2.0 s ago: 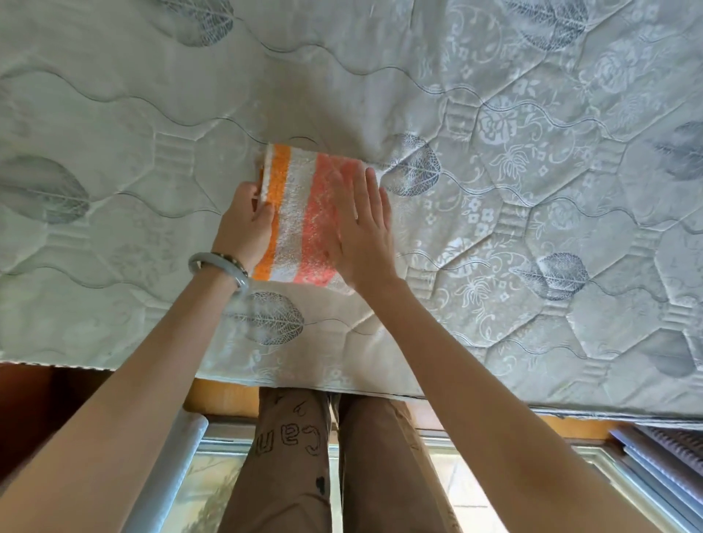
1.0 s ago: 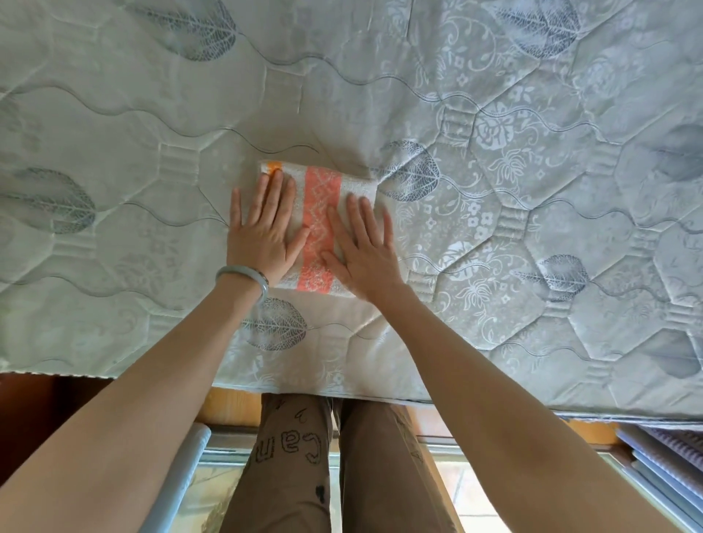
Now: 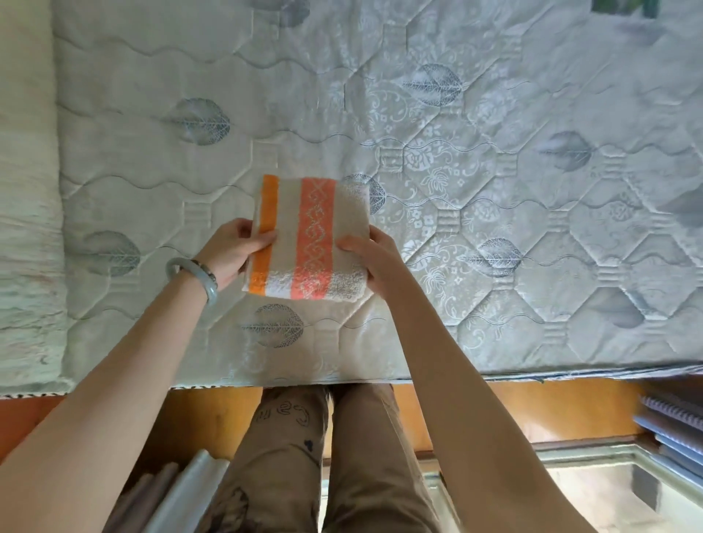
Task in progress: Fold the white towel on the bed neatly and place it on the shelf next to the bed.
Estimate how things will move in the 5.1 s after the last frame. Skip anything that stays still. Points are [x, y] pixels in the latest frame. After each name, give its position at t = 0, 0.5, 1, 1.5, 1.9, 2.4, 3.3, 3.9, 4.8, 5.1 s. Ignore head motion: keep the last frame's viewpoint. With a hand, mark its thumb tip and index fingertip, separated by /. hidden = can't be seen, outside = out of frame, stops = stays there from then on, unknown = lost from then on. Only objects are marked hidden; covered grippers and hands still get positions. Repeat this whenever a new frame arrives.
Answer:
white towel with orange and coral stripes: [310, 237] [611, 287] outside outside outside outside outside outside outside hidden
left hand: [279, 234]/[278, 235] [607, 242]/[572, 233] outside outside outside outside outside outside unknown
right hand: [336, 249]/[340, 234] [666, 322]/[632, 299] outside outside outside outside outside outside unknown

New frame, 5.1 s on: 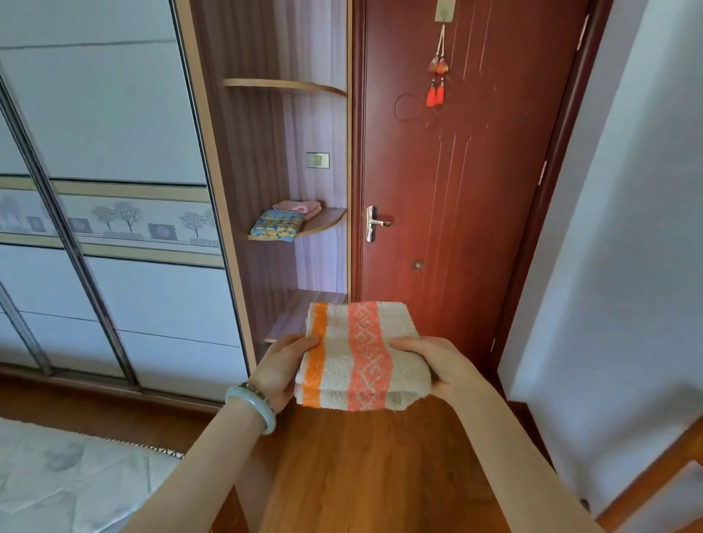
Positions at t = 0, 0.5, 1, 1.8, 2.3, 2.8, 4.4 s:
white towel with orange and coral stripes: [361, 355] [359, 254] [344, 232] [310, 199] [293, 205] stops
left hand: [318, 335]/[323, 338] [334, 247]/[338, 252] [326, 226]/[326, 230] [298, 195]/[294, 196] [287, 203]/[277, 207] [300, 206]/[289, 206] [301, 194]/[288, 199]
right hand: [384, 347]/[387, 345] [372, 243]/[374, 245] [355, 222]/[356, 225] [315, 189]/[312, 193] [300, 196]/[298, 200] [299, 194]/[292, 196] [303, 189]/[298, 192]

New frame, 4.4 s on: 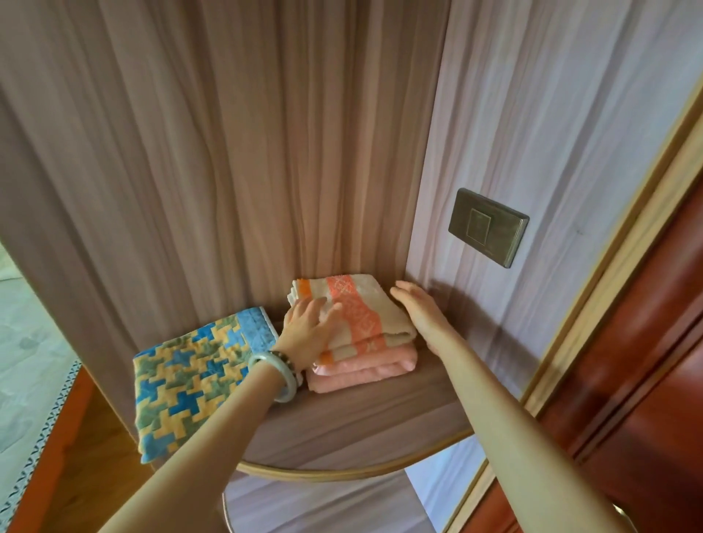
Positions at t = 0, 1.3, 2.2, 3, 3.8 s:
white towel with orange and coral stripes: [349, 316] [191, 294] [205, 332] [355, 310] [387, 287]
folded pink towel: [362, 367] [209, 371] [218, 399] [365, 365] [397, 337]
blue and yellow patterned towel: [200, 378] [200, 378] [229, 419] [364, 386] [386, 358]
left hand: [345, 313]/[330, 299] [151, 306]/[144, 296] [161, 356]/[181, 375] [334, 317]/[309, 329] [351, 269]/[316, 264]
right hand: [389, 290]/[389, 286] [232, 277]/[237, 286] [248, 310]/[243, 339] [424, 302]/[411, 315] [453, 331]/[455, 328]

